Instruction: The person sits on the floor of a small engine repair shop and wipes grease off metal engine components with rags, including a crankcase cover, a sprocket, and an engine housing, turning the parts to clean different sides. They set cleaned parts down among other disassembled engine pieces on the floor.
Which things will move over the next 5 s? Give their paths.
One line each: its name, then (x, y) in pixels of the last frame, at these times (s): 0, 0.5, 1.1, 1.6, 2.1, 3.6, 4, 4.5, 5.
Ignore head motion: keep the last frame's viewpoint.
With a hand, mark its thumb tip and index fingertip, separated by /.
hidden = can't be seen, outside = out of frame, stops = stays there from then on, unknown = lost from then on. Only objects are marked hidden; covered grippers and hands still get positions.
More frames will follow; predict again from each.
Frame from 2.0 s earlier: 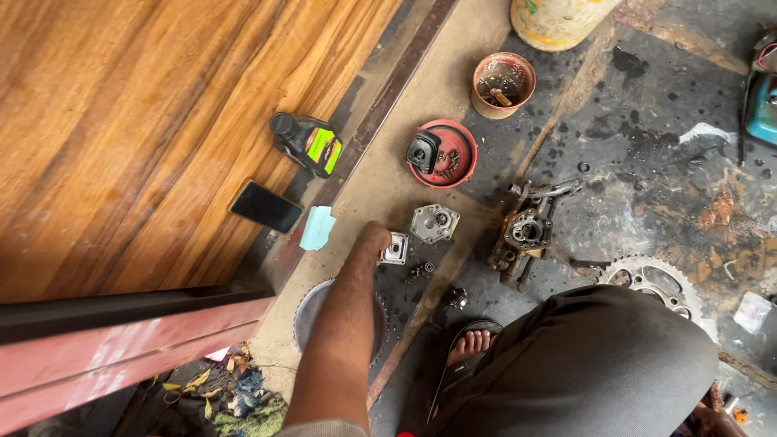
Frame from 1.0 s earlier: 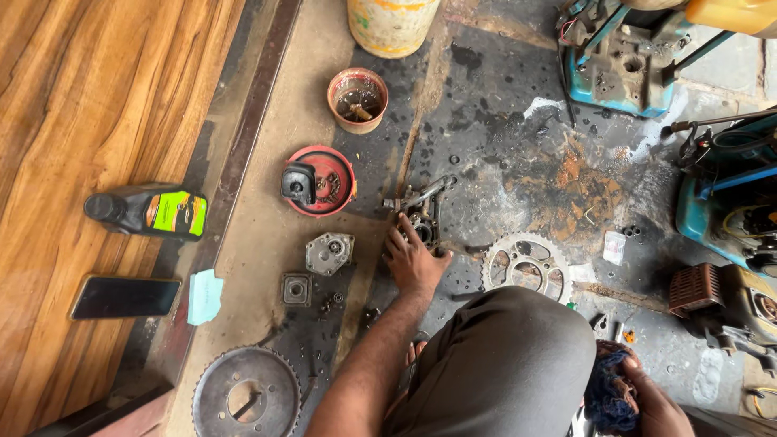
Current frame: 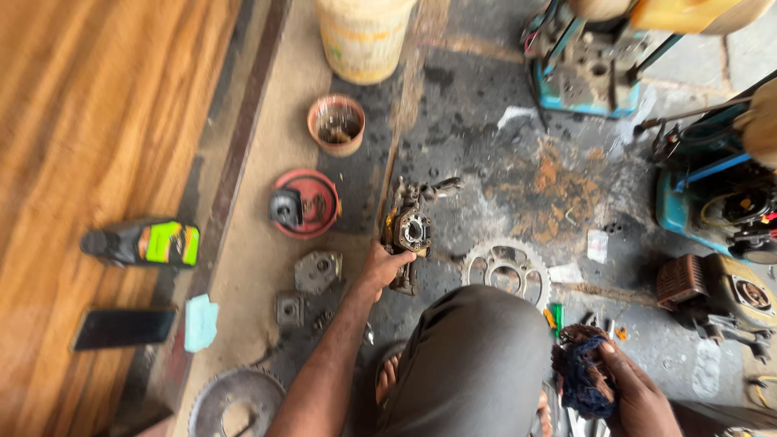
greasy pump housing with curved hose: (410, 231) (558, 64) (611, 208) (551, 241) (515, 249) (567, 272) (561, 267) (566, 263) (557, 271)
dark blue and brown rag: (585, 374) (652, 365) (662, 366) (658, 337) (634, 310) (633, 338) (576, 324) (578, 347) (613, 333)
left hand: (428, 245)/(413, 222) (488, 167)/(479, 12) (568, 292)/(547, 176) (542, 296)/(523, 241) (511, 296)/(509, 250) (557, 334)/(533, 258) (550, 336)/(524, 257) (554, 337)/(527, 255) (540, 333)/(513, 251)
right hand: (609, 345)/(583, 335) (697, 344)/(650, 306) (711, 365)/(665, 325) (681, 324)/(668, 313) (615, 330)/(625, 298) (659, 324)/(631, 317) (591, 361)/(599, 315) (575, 347)/(584, 313) (628, 338)/(641, 309)

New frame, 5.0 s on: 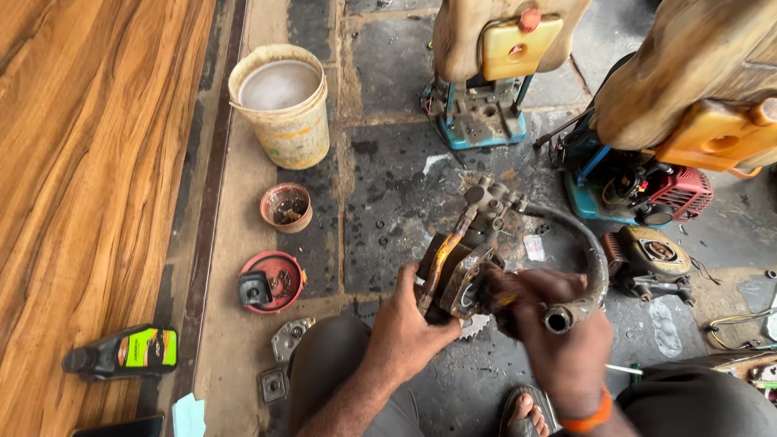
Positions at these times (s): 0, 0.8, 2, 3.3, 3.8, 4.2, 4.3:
greasy pump housing with curved hose: (464, 269) (461, 273) (438, 273) hidden hidden hidden hidden
dark blue and brown rag: (504, 301) (487, 289) (474, 303) hidden hidden hidden hidden
left hand: (458, 320)/(424, 263) (458, 323)/(423, 271) (433, 319)/(410, 270) unknown
right hand: (516, 302)/(514, 276) (493, 288)/(501, 270) (474, 312)/(473, 297) unknown

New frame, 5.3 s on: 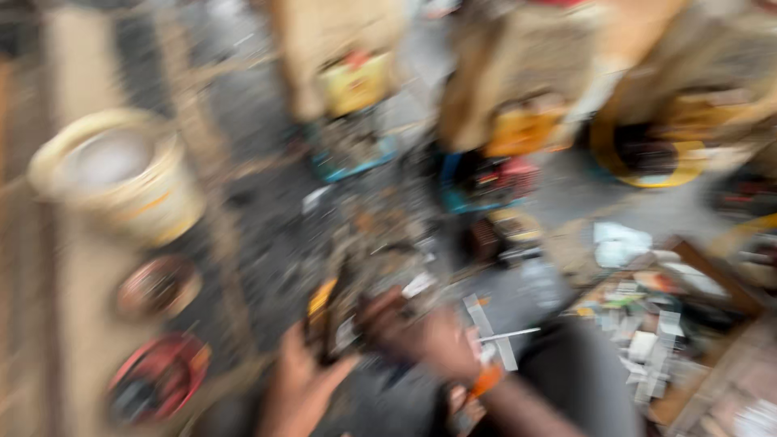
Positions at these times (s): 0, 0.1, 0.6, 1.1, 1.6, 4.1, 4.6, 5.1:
greasy pump housing with curved hose: (352, 303) (353, 312) (343, 307) (353, 312) (350, 311) hidden (342, 311) (333, 309)
dark blue and brown rag: (386, 322) (432, 307) (370, 323) (435, 308) (425, 304) hidden (390, 357) (436, 328)
left hand: (352, 354)/(317, 314) (353, 360)/(315, 323) (350, 359)/(310, 316) (353, 358)/(337, 321) (350, 365)/(309, 315) unknown
right hand: (397, 303)/(382, 297) (435, 271)/(414, 269) (374, 348)/(375, 320) (447, 273)/(431, 263) (439, 301)/(425, 287) unknown

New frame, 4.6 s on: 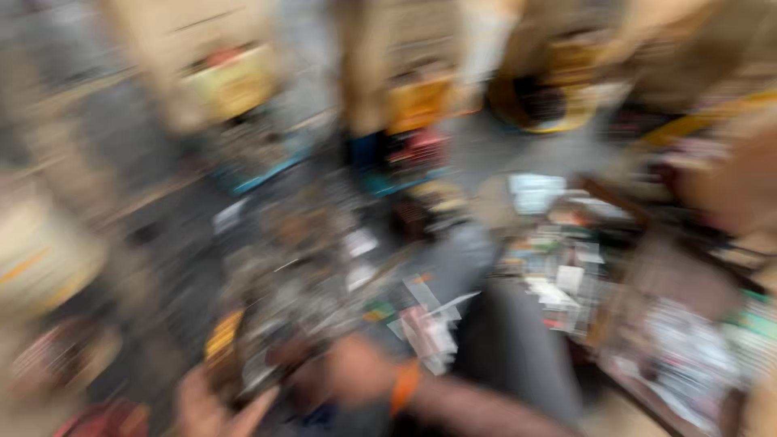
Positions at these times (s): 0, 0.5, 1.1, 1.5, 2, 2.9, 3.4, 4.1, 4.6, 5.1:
greasy pump housing with curved hose: (261, 340) (239, 347) (260, 334) (257, 334) (253, 334) (251, 362) (265, 337) (259, 334) (250, 346) (257, 347)
dark blue and brown rag: (306, 382) (363, 330) (320, 322) hidden hidden (401, 305) (287, 324) (297, 339) (313, 351) (302, 373)
left hand: (266, 376)/(221, 345) (254, 401)/(211, 368) (277, 393)/(244, 349) unknown
right hand: (307, 328)/(281, 327) (357, 297)/(346, 297) (334, 297)/(338, 291) unknown

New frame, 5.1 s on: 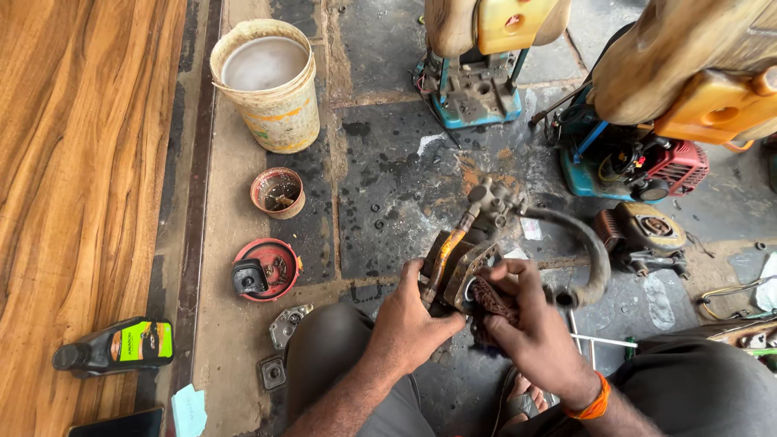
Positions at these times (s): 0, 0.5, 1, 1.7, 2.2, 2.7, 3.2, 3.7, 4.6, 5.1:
greasy pump housing with curved hose: (461, 265) (458, 264) (459, 262) (458, 266) (454, 270) (449, 248) (457, 256) (456, 265) (455, 269) (464, 265)
dark blue and brown rag: (490, 310) (476, 310) (507, 298) (479, 277) (493, 261) (560, 286) (609, 300) (467, 270) (474, 280) (501, 296)
left hand: (459, 316)/(426, 264) (455, 314)/(420, 266) (460, 312)/(420, 263) (463, 319)/(427, 270) (458, 311)/(431, 270) (449, 286)/(421, 254) (463, 284)/(426, 252) (464, 299)/(429, 264) (457, 298)/(426, 257) (451, 296)/(442, 265)
right hand: (489, 326)/(490, 276) (471, 323)/(480, 277) (513, 284)/(504, 261) (490, 265)/(494, 263) (511, 270)/(515, 250) (570, 261)/(546, 249) (628, 259)/(610, 256) (478, 290)/(473, 260) (486, 266)/(483, 260) (501, 259)/(491, 275)

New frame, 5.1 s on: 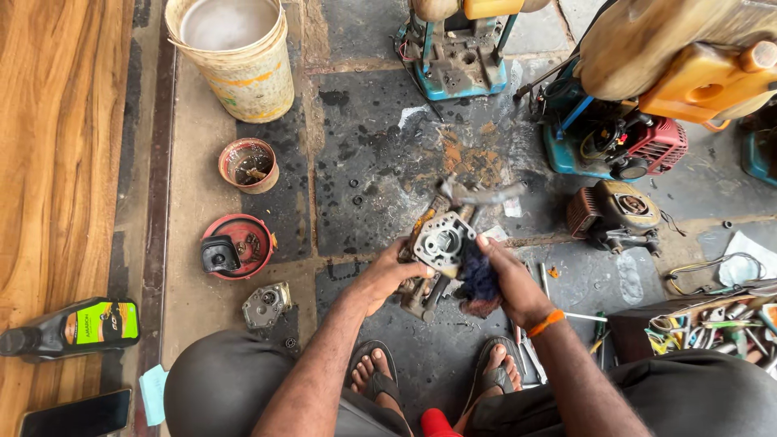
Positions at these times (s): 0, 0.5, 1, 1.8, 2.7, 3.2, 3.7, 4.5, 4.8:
dark blue and brown rag: (478, 274) (499, 303) (498, 306) (502, 298) (488, 292) (473, 293) (527, 303) hidden hidden
left hand: (428, 274)/(420, 242) (414, 293)/(417, 231) (420, 294)/(421, 235) (420, 291)/(419, 240) (428, 277)/(429, 246) (426, 268)/(424, 241) (430, 247)/(398, 213) (479, 224)/(480, 215) (556, 278)/(551, 264)
right hand: (480, 237)/(469, 253) (492, 292)/(484, 259) (491, 289)/(485, 266) (491, 285)/(483, 276) (480, 264)/(477, 250) (464, 258)/(459, 250) (512, 260)/(506, 267) (452, 233)/(444, 222) (480, 246)/(468, 232)

